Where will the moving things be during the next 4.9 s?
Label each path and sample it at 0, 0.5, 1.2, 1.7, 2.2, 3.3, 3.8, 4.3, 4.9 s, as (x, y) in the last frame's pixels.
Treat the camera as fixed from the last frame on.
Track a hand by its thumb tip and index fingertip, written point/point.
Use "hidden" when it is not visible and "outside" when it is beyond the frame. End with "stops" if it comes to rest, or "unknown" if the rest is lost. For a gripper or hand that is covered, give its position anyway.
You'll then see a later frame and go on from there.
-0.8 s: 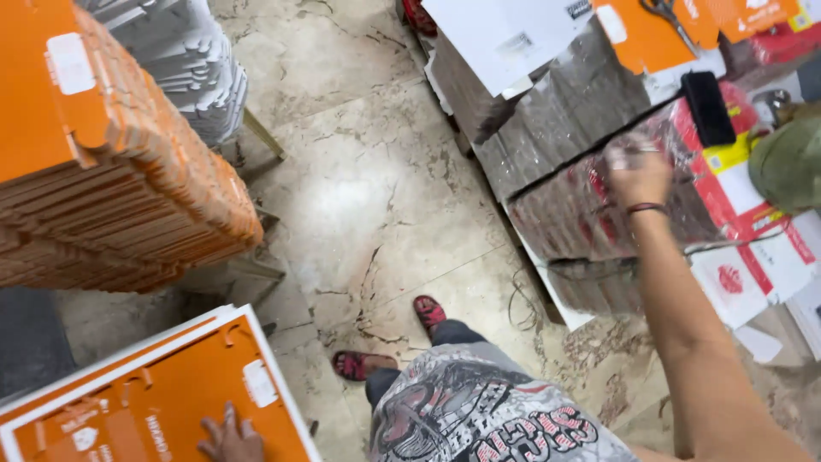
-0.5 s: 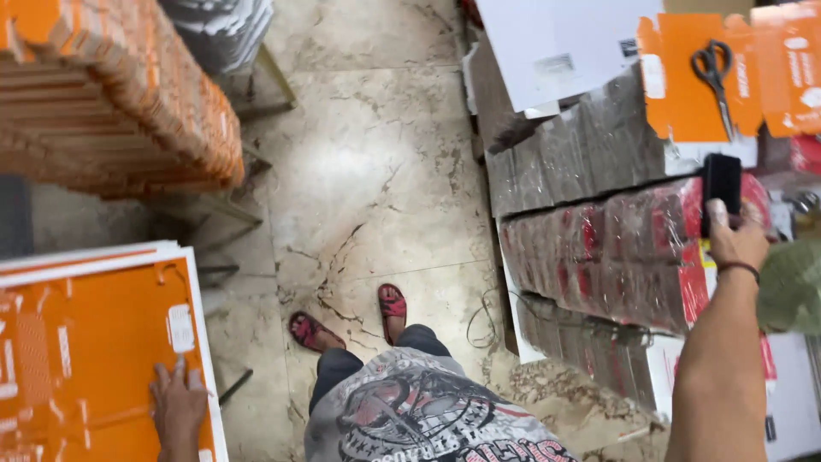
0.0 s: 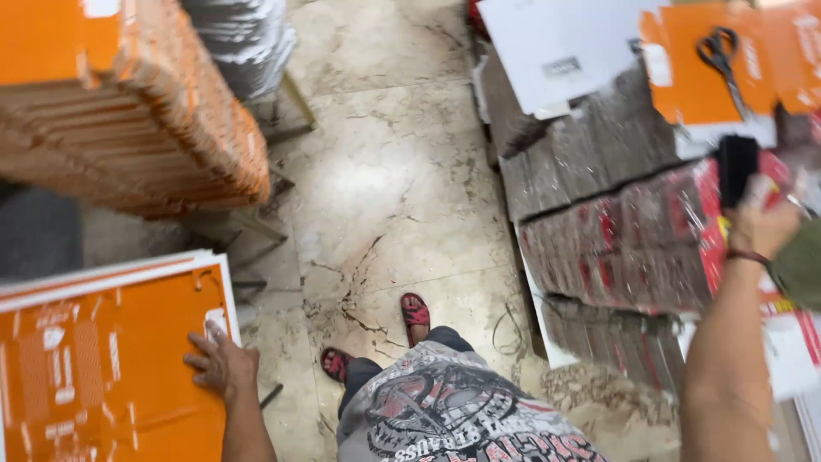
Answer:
orange die-cut sheets with white border: (113, 379) (64, 403) outside (100, 435) (113, 429) (92, 426) (75, 444) (109, 420) (162, 291)
bunch of orange box blanks: hidden hidden hidden (126, 361) (126, 361) (112, 323) (159, 280) (97, 165) outside
left hand: (250, 353)/(209, 325) (216, 365)/(193, 336) (227, 360)/(212, 344) (211, 390)/(192, 340) (179, 387)/(185, 338) (165, 369)/(157, 384) (128, 383)/(141, 399) (112, 299)/(111, 294) outside
right hand: (749, 188)/(785, 175) (464, 386)/(477, 371) (312, 382)/(321, 356) (215, 379)/(227, 386) (207, 389)/(231, 400) (192, 322)/(207, 329) (199, 250)/(212, 256) unknown

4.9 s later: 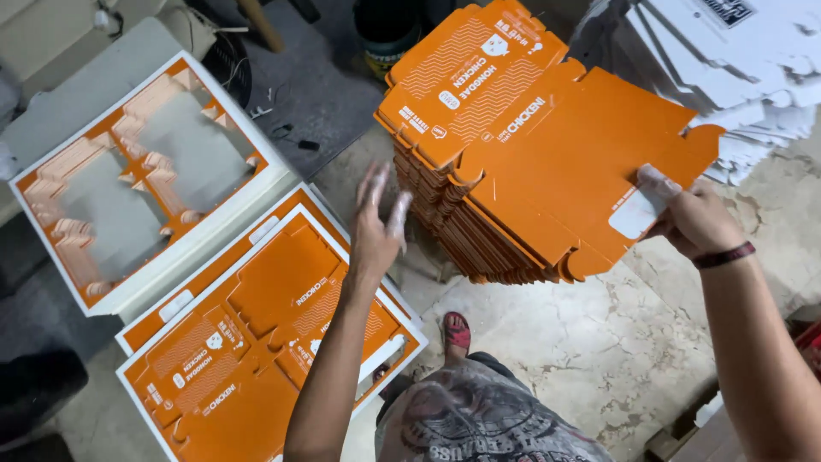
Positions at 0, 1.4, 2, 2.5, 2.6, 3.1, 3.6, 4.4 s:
orange die-cut sheets with white border: (267, 346) (267, 346) (267, 346) (267, 346) (267, 346) (267, 346) (267, 346) (211, 374)
bunch of orange box blanks: (545, 139) (527, 141) (527, 141) (527, 141) (527, 141) (527, 141) hidden hidden
single orange box blank: hidden (639, 113) outside outside outside outside hidden hidden
left hand: (406, 195)/(386, 161) (489, 90)/(480, 62) outside outside outside/(710, 451) outside outside outside
right hand: (646, 173)/(632, 180) (697, 245)/(765, 242) outside outside outside outside outside/(399, 460) (320, 405)/(322, 400)

